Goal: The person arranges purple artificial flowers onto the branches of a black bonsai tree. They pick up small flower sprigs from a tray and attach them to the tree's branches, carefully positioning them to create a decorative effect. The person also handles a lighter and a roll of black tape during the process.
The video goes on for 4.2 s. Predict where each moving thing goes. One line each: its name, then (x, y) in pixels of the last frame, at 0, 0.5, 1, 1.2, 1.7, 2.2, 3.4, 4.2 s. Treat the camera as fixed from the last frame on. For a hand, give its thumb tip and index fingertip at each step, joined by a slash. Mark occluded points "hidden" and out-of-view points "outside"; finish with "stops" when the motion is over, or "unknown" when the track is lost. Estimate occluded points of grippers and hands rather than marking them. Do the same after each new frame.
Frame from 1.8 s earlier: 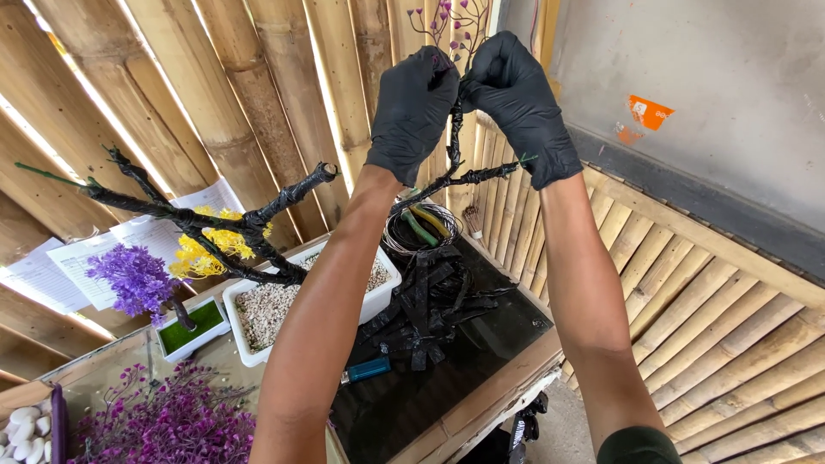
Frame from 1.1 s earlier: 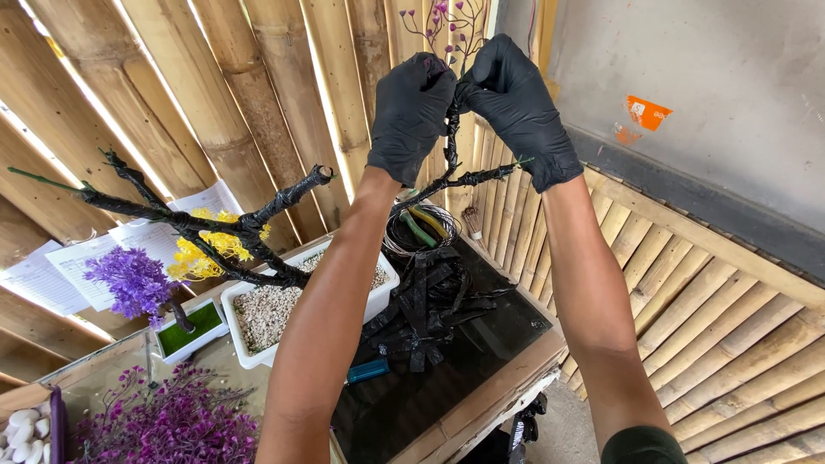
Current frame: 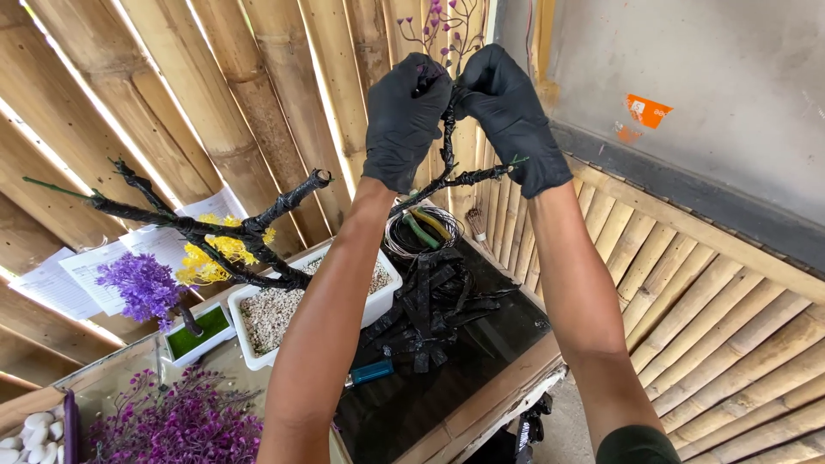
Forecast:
purple flower sprig: (443, 26) (456, 36) (446, 33) (440, 30) (433, 21) (441, 47) stops
left hand: (440, 76)/(444, 87) (449, 86)/(439, 92) (449, 76)/(448, 92) (440, 73)/(441, 85) (432, 62)/(429, 70) (420, 104)/(401, 94) (278, 427)/(273, 435) (337, 394)/(347, 363)
right hand: (464, 105)/(467, 83) (465, 101)/(473, 91) (471, 98)/(473, 86) (467, 99)/(467, 82) (455, 87)/(463, 79) (473, 92)/(478, 86) (435, 285)/(434, 283) (494, 217)/(489, 245)

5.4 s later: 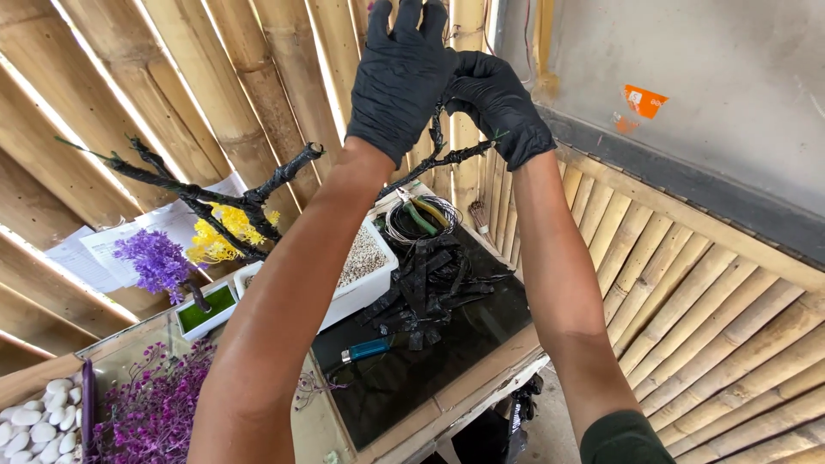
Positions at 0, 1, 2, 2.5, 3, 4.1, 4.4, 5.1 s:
purple flower sprig: hidden hidden hidden hidden (392, 21) (396, 33) (378, 36) (375, 40)
left hand: (417, 49)/(430, 64) (441, 60)/(440, 64) unknown
right hand: (440, 86)/(435, 71) (438, 85)/(444, 80) (445, 76)/(445, 65) (464, 68)/(462, 63) (442, 74)/(436, 70) (434, 93)/(428, 77) (443, 93)/(433, 81) (441, 81)/(435, 81)

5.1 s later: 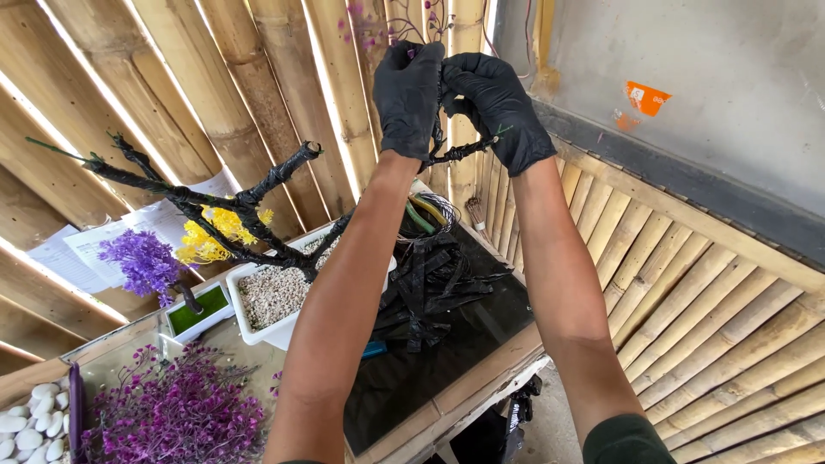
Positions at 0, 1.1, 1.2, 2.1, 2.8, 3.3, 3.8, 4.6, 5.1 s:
purple flower sprig: (374, 28) (399, 38) (399, 38) (399, 38) (399, 38) (404, 22) (410, 34) (405, 36) (381, 22)
purple flower sprig: (292, 387) (292, 387) (292, 387) (359, 299) (436, 250) (413, 252) (413, 253) (413, 251) (438, 236)
left hand: (437, 45)/(432, 56) (271, 437)/(278, 399) (260, 436)/(274, 412) (307, 319)/(291, 283) (440, 154)/(402, 110) (450, 65)/(452, 71) (453, 64)/(458, 64) (457, 66)/(464, 70) (435, 120)/(406, 85)
right hand: (443, 72)/(437, 73) (391, 376)/(389, 371) (363, 405)/(359, 399) (326, 313)/(324, 308) (419, 235)/(426, 223) (402, 246)/(403, 223) (403, 244)/(406, 223) (405, 246)/(404, 224) (416, 236)/(414, 246)

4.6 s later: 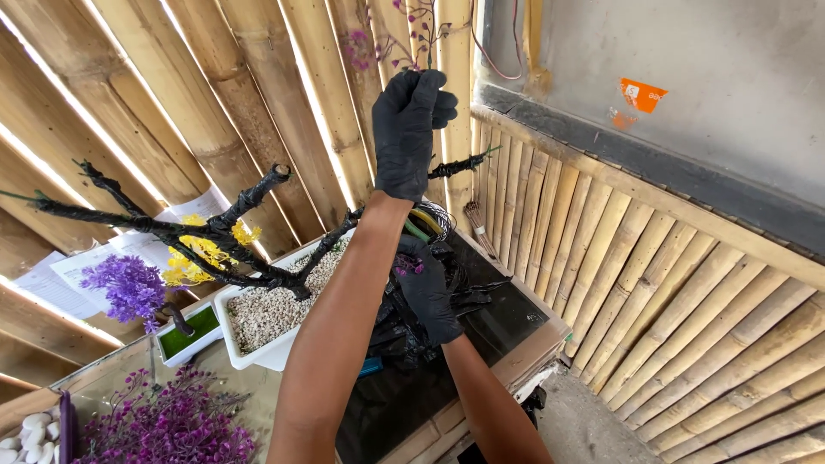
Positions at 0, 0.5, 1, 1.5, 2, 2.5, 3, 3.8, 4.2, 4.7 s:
purple flower sprig: (378, 52) (345, 40) stops
purple flower sprig: (409, 266) (432, 249) (487, 218) (505, 213) (565, 208) (499, 65) (501, 71) (503, 72) (502, 69) (510, 67)
left hand: (434, 79)/(443, 83) (411, 139)/(378, 104) (422, 237)/(418, 218) (422, 239)/(419, 228) (421, 238)/(410, 218) (416, 230)/(408, 209) (421, 229)/(416, 209) (422, 222)/(406, 183) (421, 223)/(407, 188) (432, 148)/(411, 128)
right hand: (397, 263)/(395, 240) (408, 253)/(406, 264) (466, 213)/(463, 214) (463, 210)/(458, 200) (483, 178)/(488, 184) (439, 87)/(437, 102) (432, 90)/(431, 107) (425, 99)/(427, 115) (430, 104)/(433, 118) (436, 104)/(441, 103)

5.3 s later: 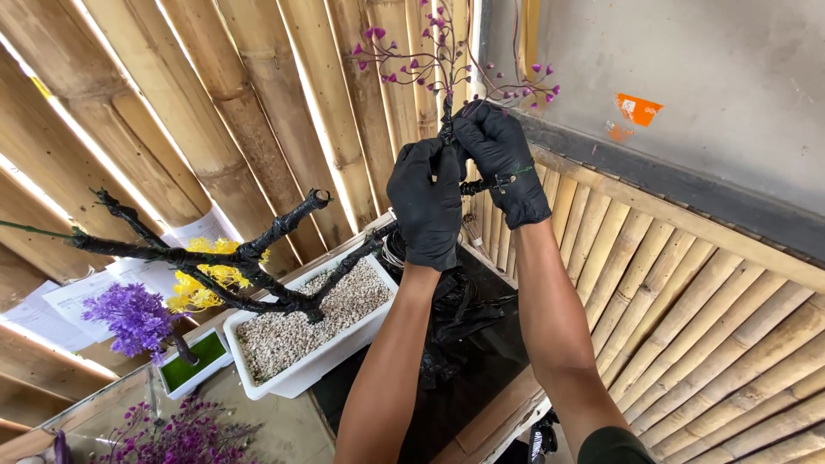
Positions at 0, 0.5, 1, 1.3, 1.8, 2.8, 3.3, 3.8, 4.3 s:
purple flower sprig: (520, 88) (510, 92) (486, 101) stops
purple flower sprig: hidden hidden hidden hidden hidden outside outside (204, 439) (355, 373)
left hand: (451, 147)/(442, 140) (455, 151)/(446, 142) (449, 154)/(431, 137) (481, 244)/(453, 187) outside outside outside/(166, 444) (196, 437)/(240, 389) (355, 349)/(361, 293)
right hand: (452, 113)/(449, 125) (453, 118)/(449, 127) (462, 130)/(451, 139) (471, 178)/(464, 172) (450, 231)/(450, 233) (437, 249)/(435, 249) (430, 253)/(430, 251) (430, 256)/(428, 255) (372, 415)/(368, 401)

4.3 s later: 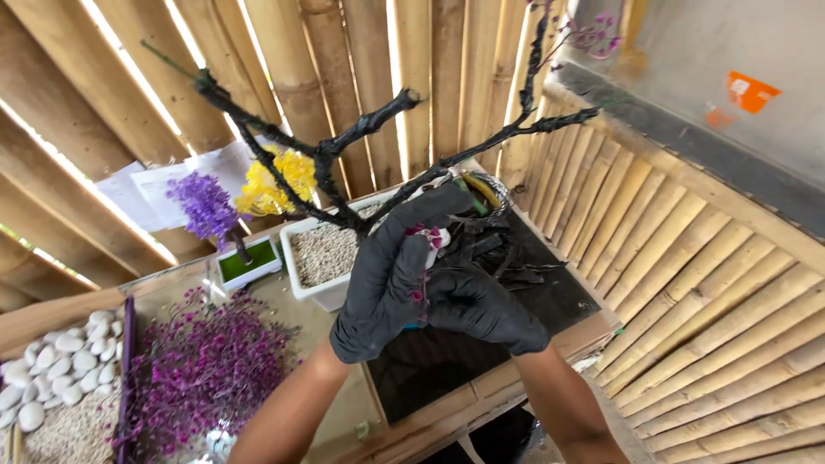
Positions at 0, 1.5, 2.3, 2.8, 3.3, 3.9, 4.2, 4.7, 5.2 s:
purple flower sprig: (423, 258) (445, 217) (483, 171) (473, 69) (472, 54) (475, 50) (471, 52) (479, 51) (492, 36)
left hand: (429, 233)/(440, 188) (455, 190)/(445, 166) (521, 164)/(538, 143) (505, 73)/(514, 58) (513, 56)/(521, 50) (523, 56)/(523, 58) (523, 57)/(522, 58) (526, 57)/(528, 58) (530, 59)/(534, 65)
right hand: (417, 316)/(415, 304) (498, 175)/(504, 164) (542, 135)/(547, 136) (643, 118)/(636, 132) (529, 126)/(558, 83) (525, 121)/(540, 92) stops

